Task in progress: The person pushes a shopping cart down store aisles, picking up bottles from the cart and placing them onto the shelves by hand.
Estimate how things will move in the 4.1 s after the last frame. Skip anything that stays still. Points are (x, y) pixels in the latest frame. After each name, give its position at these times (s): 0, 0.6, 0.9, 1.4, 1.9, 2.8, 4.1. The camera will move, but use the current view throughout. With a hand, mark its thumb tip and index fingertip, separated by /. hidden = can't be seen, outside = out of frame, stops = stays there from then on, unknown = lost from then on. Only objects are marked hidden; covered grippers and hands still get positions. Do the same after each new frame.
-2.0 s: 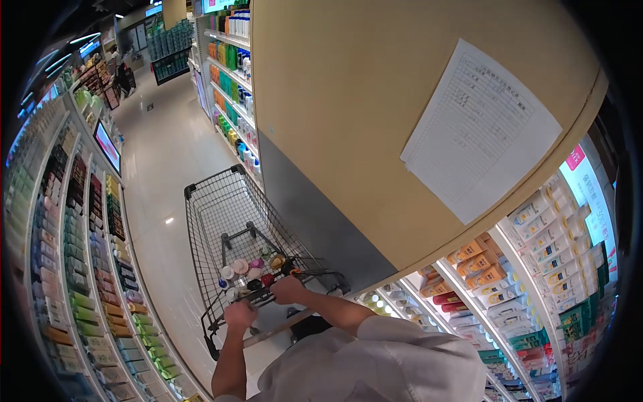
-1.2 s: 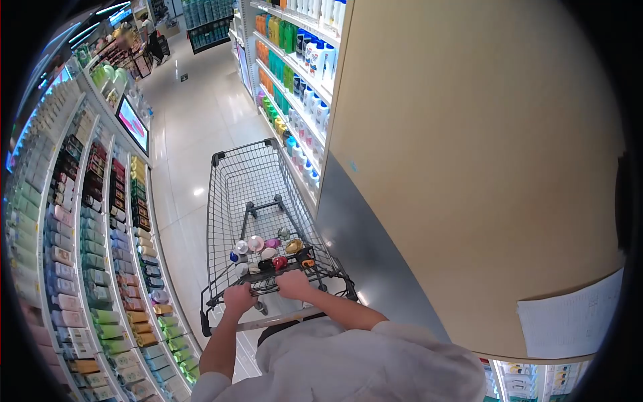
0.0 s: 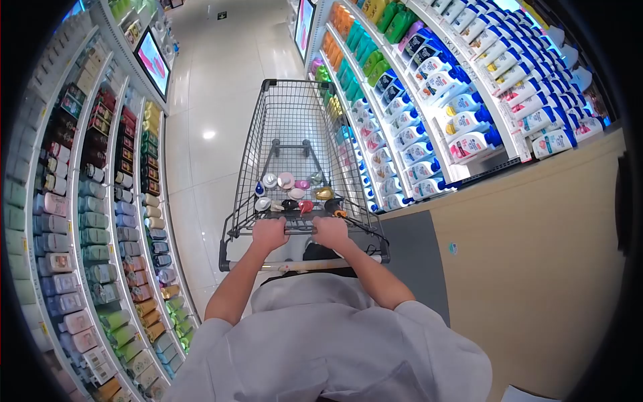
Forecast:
metal wire shopping cart: (295, 169) (290, 130) (292, 117) (294, 110) (290, 97) stops
white Head & Shoulders bottle with blue pump: (261, 191) (261, 191) (261, 191) (265, 181) (307, 119) (340, 161) (323, 178)
left hand: (286, 231)/(280, 228) (288, 188)/(283, 183) (293, 171)/(290, 165) (300, 153)/(297, 150) (301, 117)/(285, 100) (293, 77)/(349, 94) (255, 99)/(307, 113)
right hand: (315, 231)/(318, 227) (306, 175)/(295, 168) (265, 145)/(270, 139) (267, 123)/(269, 124) (309, 51)/(305, 48) (356, 30)/(322, 39) (314, 47)/(292, 45)

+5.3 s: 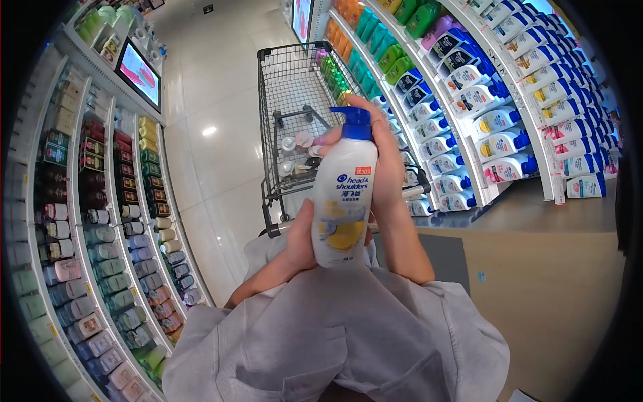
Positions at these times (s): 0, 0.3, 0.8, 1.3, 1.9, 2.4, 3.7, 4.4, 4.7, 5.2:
white Head & Shoulders bottle with blue pump: (345, 195) (312, 177) (286, 162) (276, 159) (285, 151) (296, 175) (293, 173) (292, 172) (275, 157) (292, 173)
left hand: (299, 193)/(360, 195) (266, 180)/(318, 164) (236, 167)/(292, 152) (228, 163)/(286, 147) (247, 168)/(287, 146) (238, 146)/(287, 119) (247, 158)/(269, 125) (249, 151)/(271, 125) (206, 128)/(268, 98) (230, 127)/(282, 119)
right hand: (380, 119)/(348, 101) (318, 174)/(333, 118) (303, 255)/(316, 168) (302, 259)/(313, 177) (293, 239)/(312, 168) (345, 208)/(273, 229) (347, 195)/(272, 229) (335, 209)/(279, 219) (304, 225)/(323, 170) (303, 238)/(291, 189)

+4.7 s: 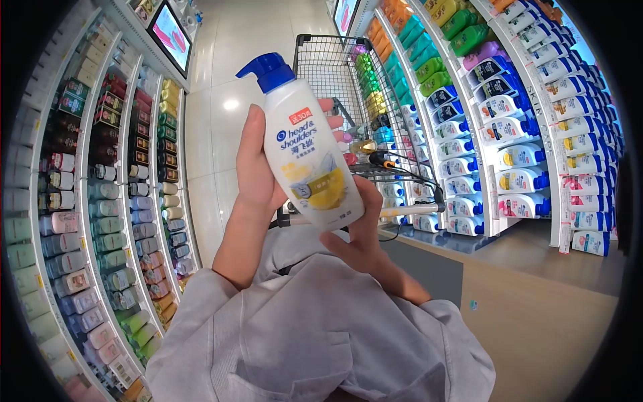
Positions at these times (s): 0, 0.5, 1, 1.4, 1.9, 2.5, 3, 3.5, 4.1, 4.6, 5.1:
metal wire shopping cart: (350, 113) (350, 113) (350, 113) (350, 113) (350, 113) (350, 113) (350, 113) (350, 113) (396, 56) (367, 6) outside
white Head & Shoulders bottle with blue pump: (306, 151) (319, 170) (318, 163) (348, 165) (376, 186) (530, 159) (517, 151) stops
left hand: (243, 107)/(316, 89) (266, 110)/(321, 112) (284, 114)/(322, 116) (301, 132)/(329, 112) (380, 205)/(384, 177) (379, 210)/(375, 202) (353, 195)/(343, 190) (360, 181)/(351, 176) (344, 148)/(339, 147) (323, 89)/(318, 89) (301, 55)/(295, 49)
right hand: (323, 226)/(355, 175) (322, 241)/(316, 186) (319, 228)/(319, 177) (365, 198)/(314, 182) (404, 187)/(406, 167) (533, 166)/(541, 167) (526, 152)/(527, 161) (524, 154)/(530, 162) (405, 128)/(409, 115) (376, 93)/(378, 86) (361, 59)/(366, 45)

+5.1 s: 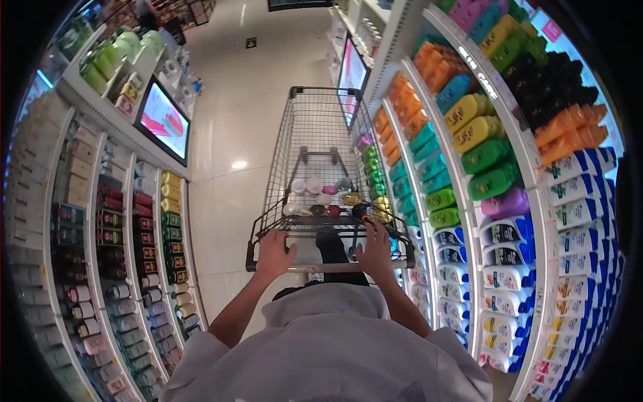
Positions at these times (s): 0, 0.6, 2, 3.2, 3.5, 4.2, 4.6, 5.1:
metal wire shopping cart: (321, 173) (296, 153) (278, 190) (232, 211) (218, 207) (186, 201) (172, 199) (158, 186)
red pump bottle with green sticker: (334, 211) (334, 211) (334, 211) (334, 211) (334, 211) (235, 206) (235, 208) (211, 197)
left hand: (293, 247)/(287, 236) (270, 207)/(263, 205) (312, 269)/(304, 269) (320, 215)/(309, 224) (275, 197)/(279, 210) (222, 188)/(225, 196) (215, 188)/(221, 196) (183, 172)/(189, 177)
right hand: (362, 245)/(369, 224) (326, 206)/(336, 202) (345, 226)/(343, 217) (275, 171)/(268, 169) (254, 157)/(245, 157) (201, 138)/(192, 143) (192, 128)/(192, 123) (169, 124)/(168, 122)

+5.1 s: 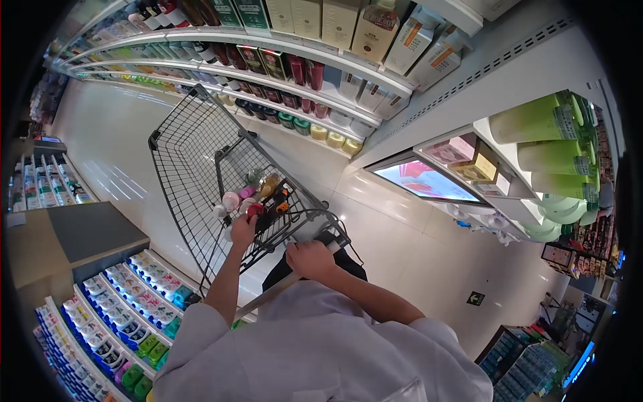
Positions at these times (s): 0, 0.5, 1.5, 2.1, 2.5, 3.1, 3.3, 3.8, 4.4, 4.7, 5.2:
metal wire shopping cart: (236, 186) (228, 208) stops
red pump bottle with green sticker: (255, 211) (236, 211) (311, 300) (287, 295) (282, 289) (255, 283) (269, 283) (266, 291) (324, 278) (328, 284) (323, 279)
left hand: (256, 217)/(249, 220) (232, 230)/(223, 232) (223, 263)/(260, 262) (187, 284)/(283, 251) (180, 287)/(275, 252) (173, 296)/(251, 231) (192, 299)/(274, 230) (190, 301)/(279, 258) (264, 298)/(292, 254) (272, 307)/(291, 261) (331, 309)/(314, 256)
right hand: (290, 254)/(297, 253) (298, 238)/(298, 198) (341, 328)/(292, 302) (323, 363)/(292, 333) (315, 360)/(290, 320) (308, 355)/(302, 296) (304, 347)/(305, 296) (301, 350)/(306, 302) (361, 316)/(298, 294) (338, 312)/(306, 317) (371, 283)/(358, 246)

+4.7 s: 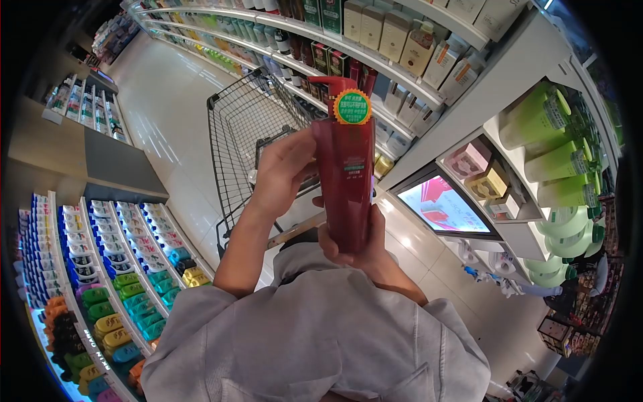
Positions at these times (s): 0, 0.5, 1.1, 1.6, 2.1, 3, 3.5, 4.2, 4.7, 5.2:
metal wire shopping cart: (266, 149) (266, 149) (253, 129) (258, 124) (260, 123) (255, 125) (254, 126) stops
red pump bottle with green sticker: (347, 175) (339, 190) (369, 110) (370, 84) (371, 87) (374, 86) stops
left hand: (306, 139)/(329, 127) (341, 212)/(339, 167) (302, 191)/(295, 164) (288, 191)/(288, 186) (285, 190)/(288, 181) stops
right hand: (347, 209)/(318, 204) (382, 190)/(377, 160) (386, 103)/(392, 97) (373, 82)/(380, 81) (374, 79)/(379, 81) (379, 75)/(383, 79) (381, 76)/(386, 80) (376, 79)/(388, 82) (382, 78)/(390, 81) (382, 78)/(392, 78)

